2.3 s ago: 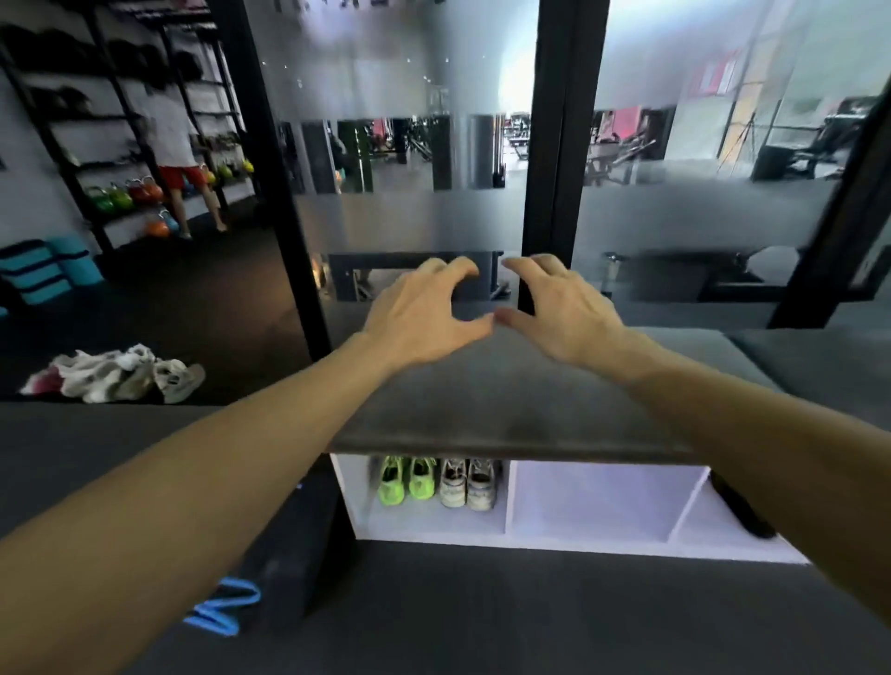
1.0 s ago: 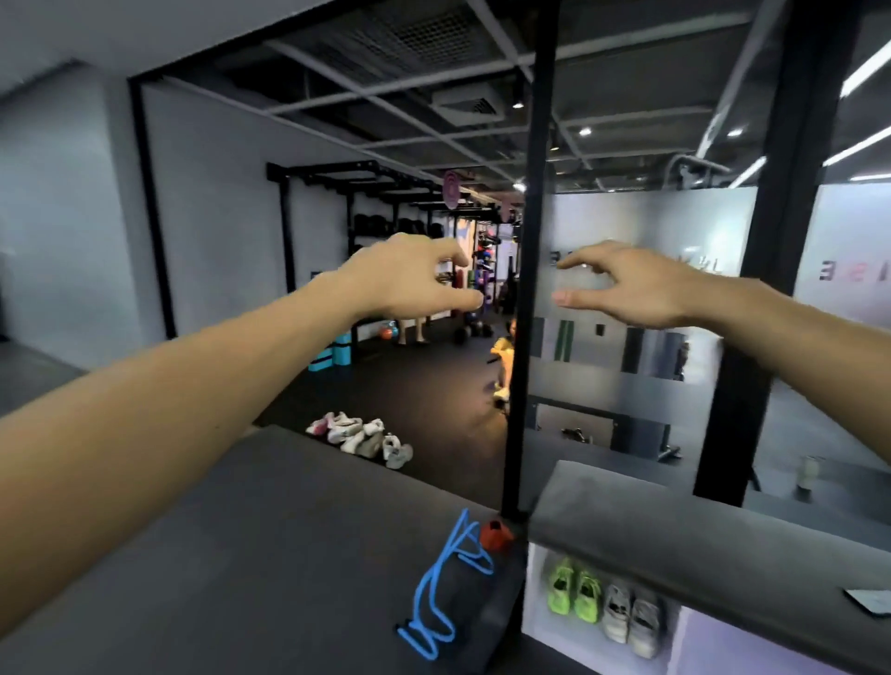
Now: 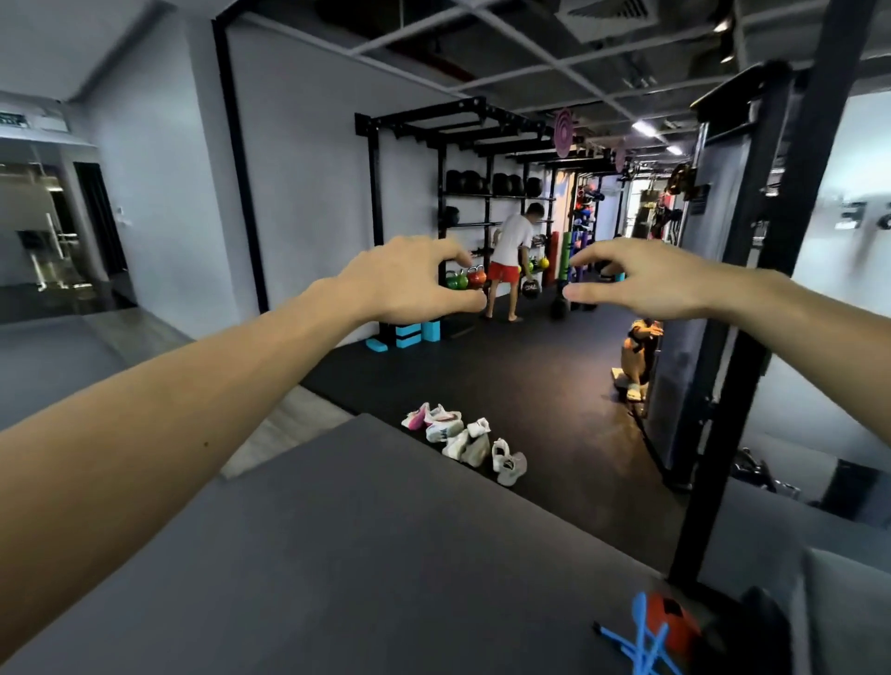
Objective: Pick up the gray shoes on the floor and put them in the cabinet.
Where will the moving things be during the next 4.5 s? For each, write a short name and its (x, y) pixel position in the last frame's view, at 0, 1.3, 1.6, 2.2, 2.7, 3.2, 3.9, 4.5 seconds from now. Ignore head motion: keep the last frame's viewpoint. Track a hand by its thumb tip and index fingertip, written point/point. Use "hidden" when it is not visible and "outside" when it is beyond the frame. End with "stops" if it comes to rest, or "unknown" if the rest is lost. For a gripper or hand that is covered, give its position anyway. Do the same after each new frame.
left hand: (485, 290)/(470, 259) (478, 245)/(478, 238) (482, 245)/(482, 240) (501, 257)/(502, 254) (503, 279)/(505, 278) (499, 333)/(501, 332) (487, 395)/(488, 393) (476, 442)/(475, 440)
right hand: (558, 286)/(559, 258) (494, 243)/(500, 240) (496, 244)/(502, 241) (511, 258)/(516, 257) (513, 281)/(518, 279) (508, 336)/(512, 334) (502, 400)/(506, 397) (498, 443)/(501, 441)

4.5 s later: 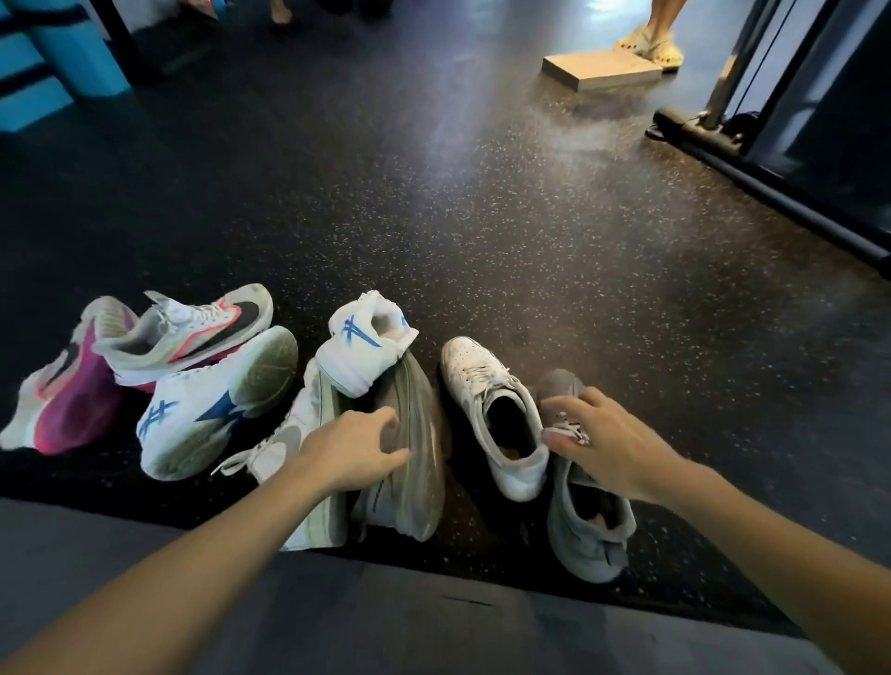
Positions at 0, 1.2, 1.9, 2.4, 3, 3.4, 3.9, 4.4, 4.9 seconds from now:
gray sneaker with loose laces: (411, 452) (411, 452) (430, 436) (445, 421) (458, 247) hidden hidden hidden hidden
gray sneaker with tied laces: (585, 487) (585, 487) (583, 460) (623, 409) (708, 122) outside hidden hidden hidden
left hand: (412, 450)/(393, 430) (423, 478)/(399, 437) (439, 494)/(424, 448) (454, 458)/(457, 422) (478, 250)/(463, 178) unknown
right hand: (542, 430)/(535, 400) (566, 532)/(541, 480) (583, 516)/(565, 493) (617, 463)/(616, 449) (735, 178)/(737, 140) unknown

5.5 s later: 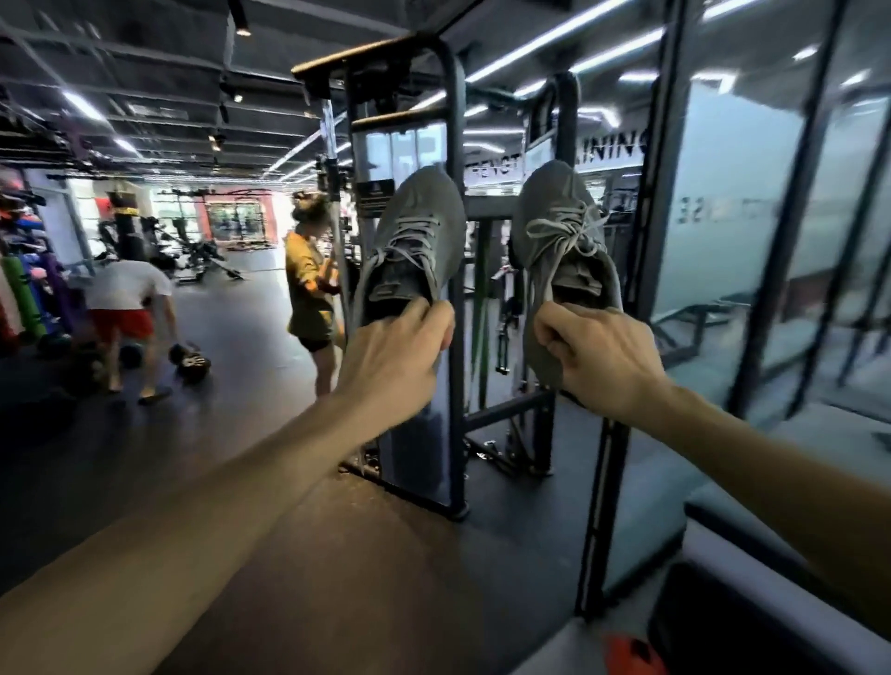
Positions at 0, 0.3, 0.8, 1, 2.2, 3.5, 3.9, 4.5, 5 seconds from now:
gray sneaker with loose laces: (414, 250) (691, 283) hidden hidden hidden outside outside outside outside
gray sneaker with tied laces: (565, 253) outside hidden hidden hidden outside outside outside outside
left hand: (432, 356)/(450, 340) (678, 420)/(738, 412) unknown
right hand: (571, 345)/(567, 348) outside unknown

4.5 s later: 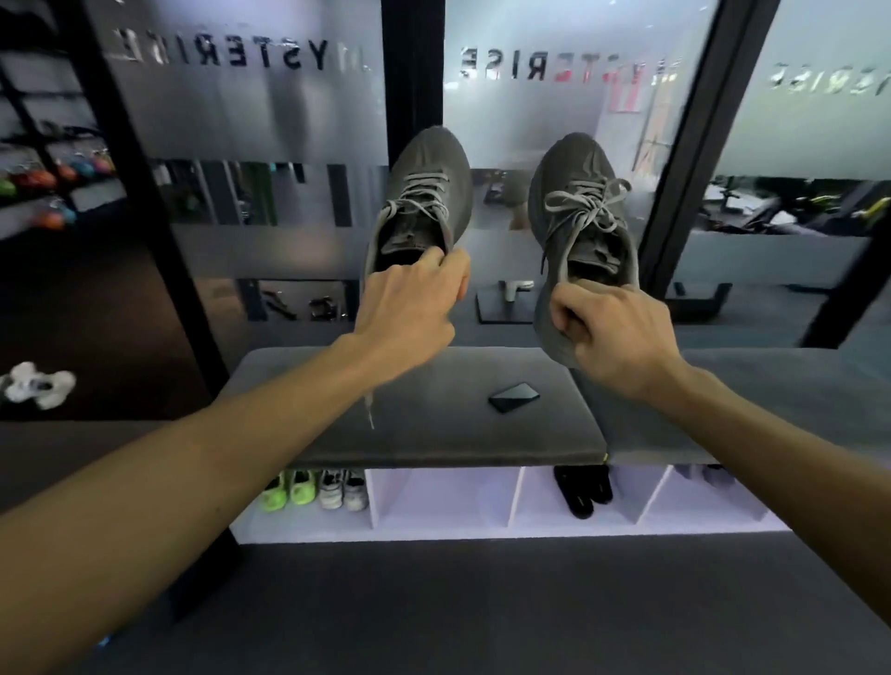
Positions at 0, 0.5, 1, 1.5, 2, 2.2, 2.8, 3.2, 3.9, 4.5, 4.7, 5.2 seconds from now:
gray sneaker with loose laces: (423, 206) (395, 441) (402, 565) (398, 615) (388, 585) (388, 566) (402, 493) (404, 479) (398, 475) (396, 486) stops
gray sneaker with tied laces: (583, 230) (477, 428) (465, 551) (458, 593) (451, 569) (444, 553) (437, 488) (435, 476) (427, 471) (428, 483) stops
left hand: (429, 304)/(454, 287) (403, 496)/(417, 487) (410, 592)/(422, 592) (406, 647)/(417, 640) (397, 622)/(406, 612) (397, 603)/(406, 592) (410, 521)/(417, 512) (415, 501)/(419, 492) (407, 489)/(411, 484) (420, 485)/(414, 465) (422, 489)/(415, 467) (422, 498)/(413, 480)
right hand: (578, 322)/(568, 326) (481, 494)/(472, 496) (460, 594)/(458, 605) (454, 641)/(451, 647) (450, 618)/(443, 620) (440, 601)/(437, 604) (433, 523)/(429, 525) (428, 503)/(427, 505) (424, 489)/(422, 490) (417, 486)/(418, 471) (417, 490)/(415, 465) (419, 501)/(416, 480)

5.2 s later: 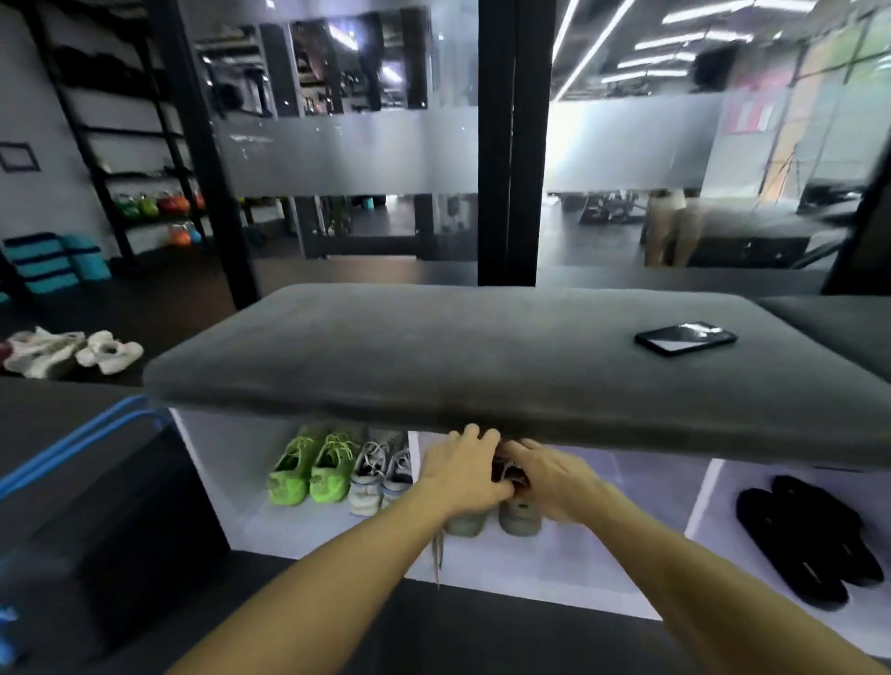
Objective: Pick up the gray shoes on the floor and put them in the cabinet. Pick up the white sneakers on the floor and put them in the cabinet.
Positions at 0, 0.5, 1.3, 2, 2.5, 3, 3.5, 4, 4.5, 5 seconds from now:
left hand: (510, 482)/(493, 447) (573, 437)/(521, 340) unknown
right hand: (505, 490)/(499, 450) (548, 460)/(552, 344) unknown

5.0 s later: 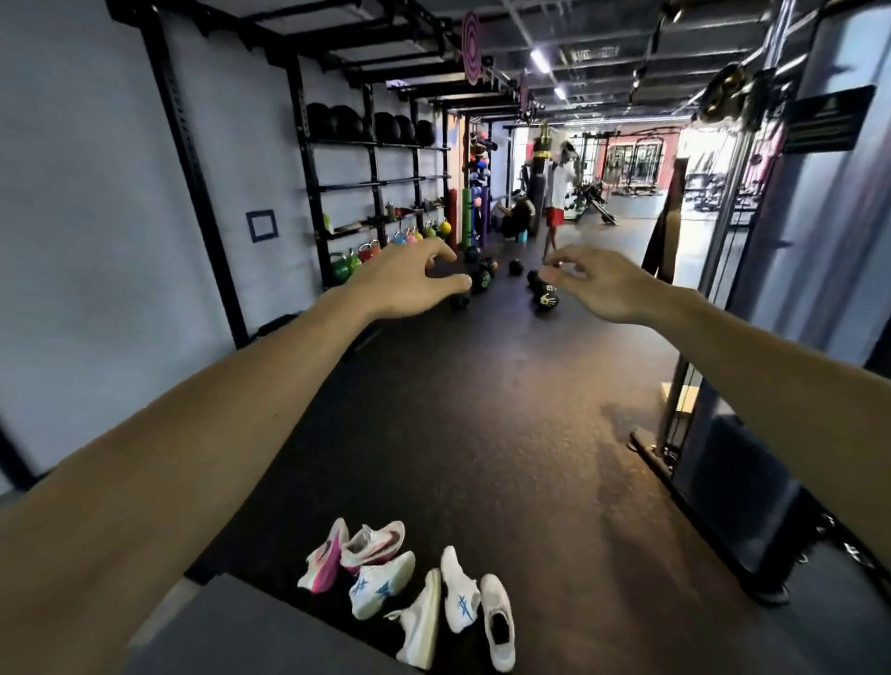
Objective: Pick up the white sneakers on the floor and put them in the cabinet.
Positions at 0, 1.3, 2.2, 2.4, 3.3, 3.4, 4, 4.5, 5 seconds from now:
white sneaker with gray swoosh: (420, 622) (420, 622) (420, 622) (419, 617) (418, 564) (422, 533) (439, 367) (438, 239) (465, 206)
white sneaker with gray swoosh: (497, 621) (497, 621) (497, 621) (499, 615) (503, 564) (504, 533) (513, 367) (524, 238) (569, 217)
left hand: (471, 280)/(454, 260) (444, 490)/(439, 484) (428, 621)/(415, 611) (426, 636)/(404, 625) (424, 565)/(413, 566) (427, 541)/(416, 541) (440, 376)/(431, 377) (443, 252)/(433, 250) (464, 224)/(451, 222)
right hand: (542, 270)/(542, 268) (494, 489)/(497, 481) (483, 629)/(488, 625) (480, 647)/(496, 643) (500, 578)/(502, 577) (500, 550)/(503, 551) (505, 386)/(509, 385) (515, 262)/(522, 261) (541, 243)/(551, 246)

